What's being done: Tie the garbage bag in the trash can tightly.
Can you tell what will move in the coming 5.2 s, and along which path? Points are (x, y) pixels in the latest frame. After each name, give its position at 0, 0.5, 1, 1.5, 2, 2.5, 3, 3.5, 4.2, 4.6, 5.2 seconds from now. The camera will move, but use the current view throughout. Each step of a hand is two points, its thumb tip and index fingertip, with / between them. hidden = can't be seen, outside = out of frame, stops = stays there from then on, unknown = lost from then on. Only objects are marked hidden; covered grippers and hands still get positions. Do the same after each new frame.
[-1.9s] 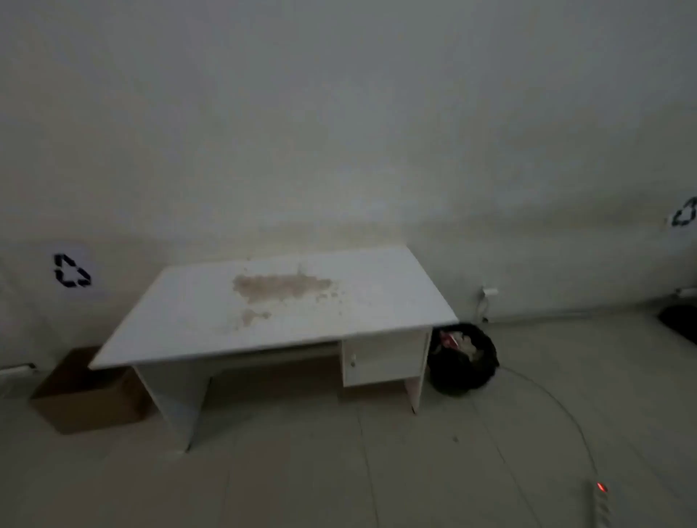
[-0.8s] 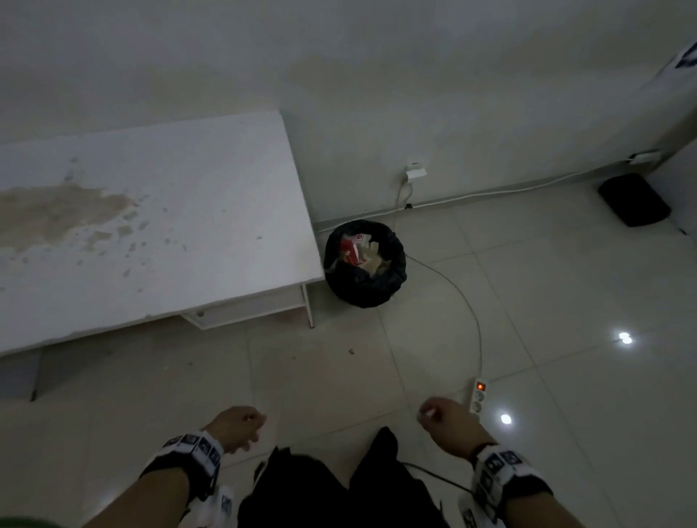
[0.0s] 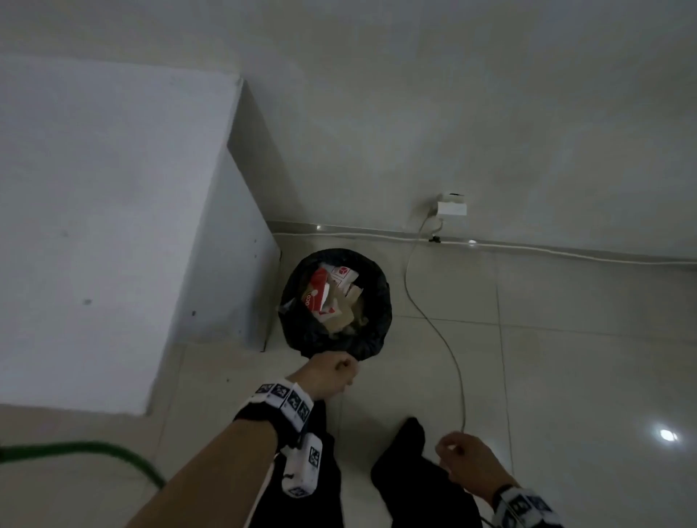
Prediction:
filled black garbage bag with red drawstring: (335, 306) (335, 306) (328, 307) (341, 303) (337, 299) (357, 309) (358, 306) (340, 275) (351, 279) (355, 290) (363, 299)
green plastic trash can: (335, 316) (335, 316) (330, 314) (343, 313) (350, 335) (374, 337) (369, 349) (363, 364) stops
left hand: (356, 365)/(357, 375) (290, 342)/(292, 347) (286, 331)/(289, 338) (317, 322)/(322, 320) (266, 286)/(271, 284) (306, 305)/(305, 331) (318, 304)/(318, 310) (264, 263)/(265, 258) (278, 242)/(284, 247) (290, 235)/(301, 231) (321, 244)/(334, 250)
right hand: (437, 452)/(438, 462) (390, 304)/(386, 311) (378, 319)/(374, 319) (391, 303)/(390, 303) (393, 254)/(394, 254) (382, 279)/(391, 274) (397, 289)/(396, 283) (420, 239)/(422, 243) (452, 242)/(448, 245) (471, 201)/(472, 212) (371, 214)/(382, 216)

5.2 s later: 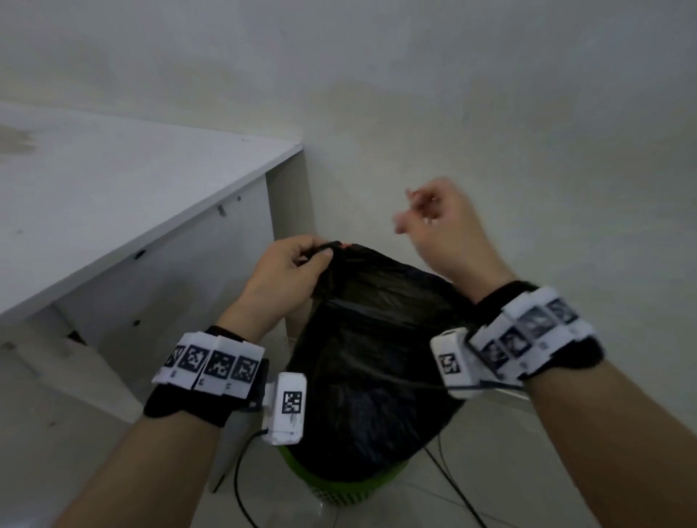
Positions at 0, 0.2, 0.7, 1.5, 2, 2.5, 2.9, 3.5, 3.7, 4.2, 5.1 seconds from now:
filled black garbage bag with red drawstring: (370, 359) (345, 366) (336, 356) (346, 389) (346, 397) (344, 399) (345, 410) (353, 383) (348, 392) (348, 411) (349, 404)
left hand: (327, 250)/(341, 257) (299, 264)/(310, 269) (290, 210)/(290, 230) (255, 234)/(254, 221) (336, 350)/(326, 354) (281, 344)/(280, 341) (319, 320)/(337, 329) (322, 230)/(365, 261) (311, 236)/(334, 235) (368, 288)/(381, 285) (342, 258)/(351, 228)
right hand: (397, 212)/(410, 207) (318, 278)/(320, 264) (333, 256)/(338, 239) (452, 255)/(446, 249) (370, 364)/(362, 355) (396, 351)/(398, 338) (404, 324)/(363, 341) (425, 241)/(407, 273) (460, 231)/(439, 251) (450, 251)/(438, 279) (417, 230)/(392, 224)

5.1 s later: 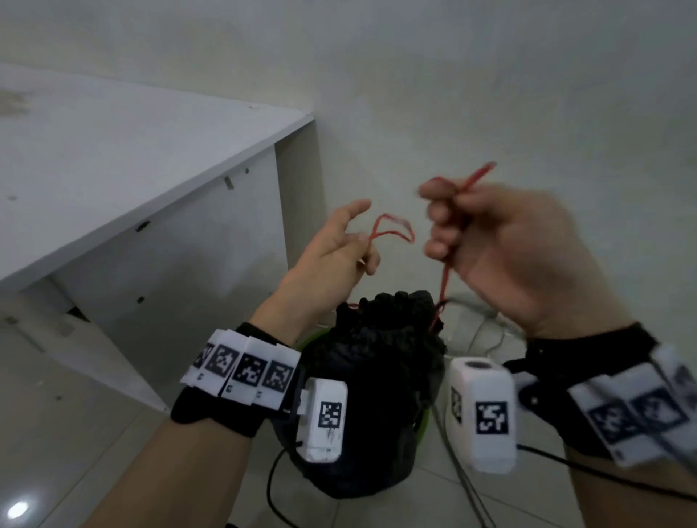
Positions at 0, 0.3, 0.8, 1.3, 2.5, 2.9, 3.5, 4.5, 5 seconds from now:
filled black garbage bag with red drawstring: (368, 392) (366, 397) (350, 387) (346, 384) (353, 400) (355, 404) (353, 385) (349, 385) (357, 393)
left hand: (361, 236)/(371, 204) (382, 262)/(359, 199) (355, 268)/(369, 279) (219, 240)/(221, 261) (344, 352)/(346, 348) (360, 405)/(358, 357) (342, 363)/(310, 352) (345, 362)/(354, 360) (347, 365)/(351, 352)
right hand: (453, 204)/(426, 196) (390, 237)/(370, 220) (378, 298)/(359, 302) (449, 267)/(442, 287) (362, 353)/(369, 328) (359, 358)/(368, 377) (341, 384)/(358, 413) (351, 368)/(347, 380) (374, 387)/(358, 373)

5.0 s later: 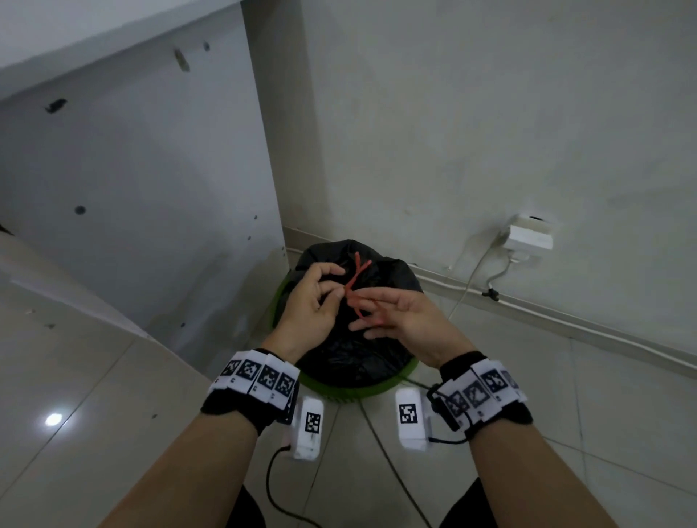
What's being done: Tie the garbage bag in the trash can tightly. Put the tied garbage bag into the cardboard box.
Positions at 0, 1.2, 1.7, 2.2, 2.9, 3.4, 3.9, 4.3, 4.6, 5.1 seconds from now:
filled black garbage bag with red drawstring: (351, 318) (348, 317) (351, 318) (350, 323) (357, 320) (352, 319) (350, 320) (345, 322) (348, 334) (376, 298)
green plastic trash can: (348, 354) (348, 354) (348, 354) (348, 354) (348, 354) (348, 354) (348, 354) (348, 354) (358, 337) (339, 353)
left hand: (340, 290)/(345, 275) (308, 260)/(336, 275) (372, 304)/(365, 286) (355, 304)/(368, 303) (300, 301)/(287, 324) (331, 276)/(336, 280) (355, 312)/(359, 290) (285, 325)/(281, 312) (289, 363)/(298, 363) (302, 355)/(311, 359)
right hand: (370, 311)/(352, 297) (361, 295)/(357, 296) (376, 284)/(370, 281) (368, 329)/(360, 340) (437, 292)/(429, 283) (362, 300)/(381, 255) (345, 301)/(356, 282) (379, 278)/(390, 281) (358, 263)/(356, 278) (395, 122)/(422, 163)

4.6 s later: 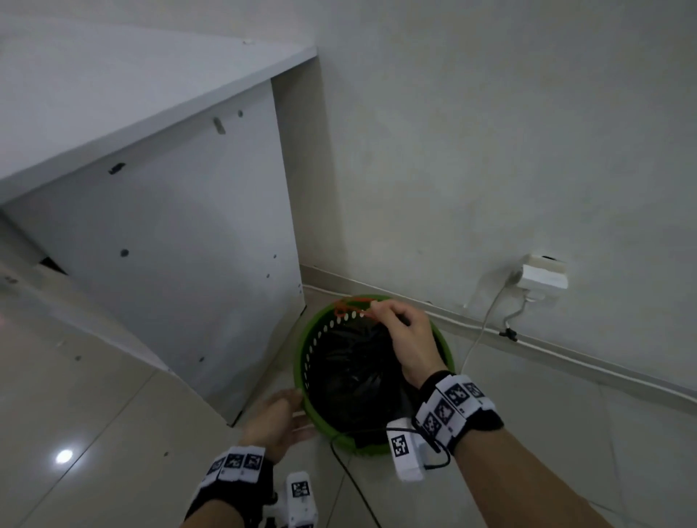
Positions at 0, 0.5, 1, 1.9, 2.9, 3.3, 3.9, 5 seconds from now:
filled black garbage bag with red drawstring: (359, 372) (387, 335) (479, 270) hidden outside outside outside outside
green plastic trash can: (368, 376) (350, 392) (347, 356) stops
left hand: (301, 401)/(311, 402) (315, 393)/(324, 399) (314, 394)/(315, 403) unknown
right hand: (370, 301)/(368, 316) (402, 176)/(427, 211) (499, 61)/(525, 94) unknown

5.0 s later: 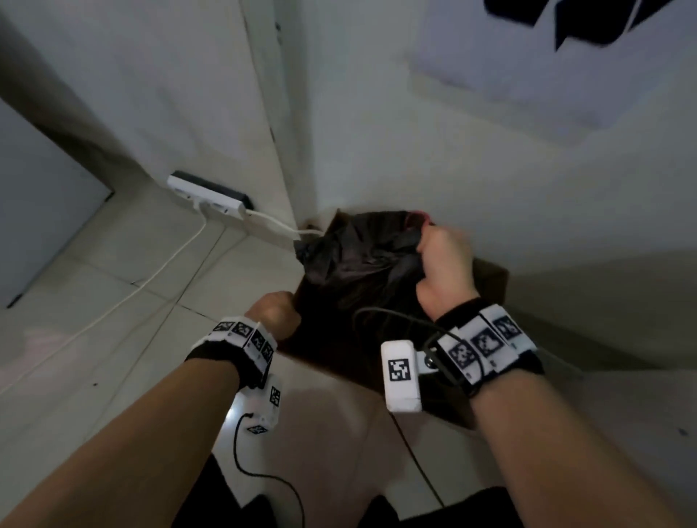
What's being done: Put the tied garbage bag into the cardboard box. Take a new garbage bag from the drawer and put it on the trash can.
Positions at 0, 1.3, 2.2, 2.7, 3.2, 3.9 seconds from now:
filled black garbage bag with red drawstring: (365, 278) (383, 320) (383, 320) hidden hidden hidden
left hand: (294, 313)/(293, 307) outside unknown
right hand: (416, 234)/(411, 233) outside unknown

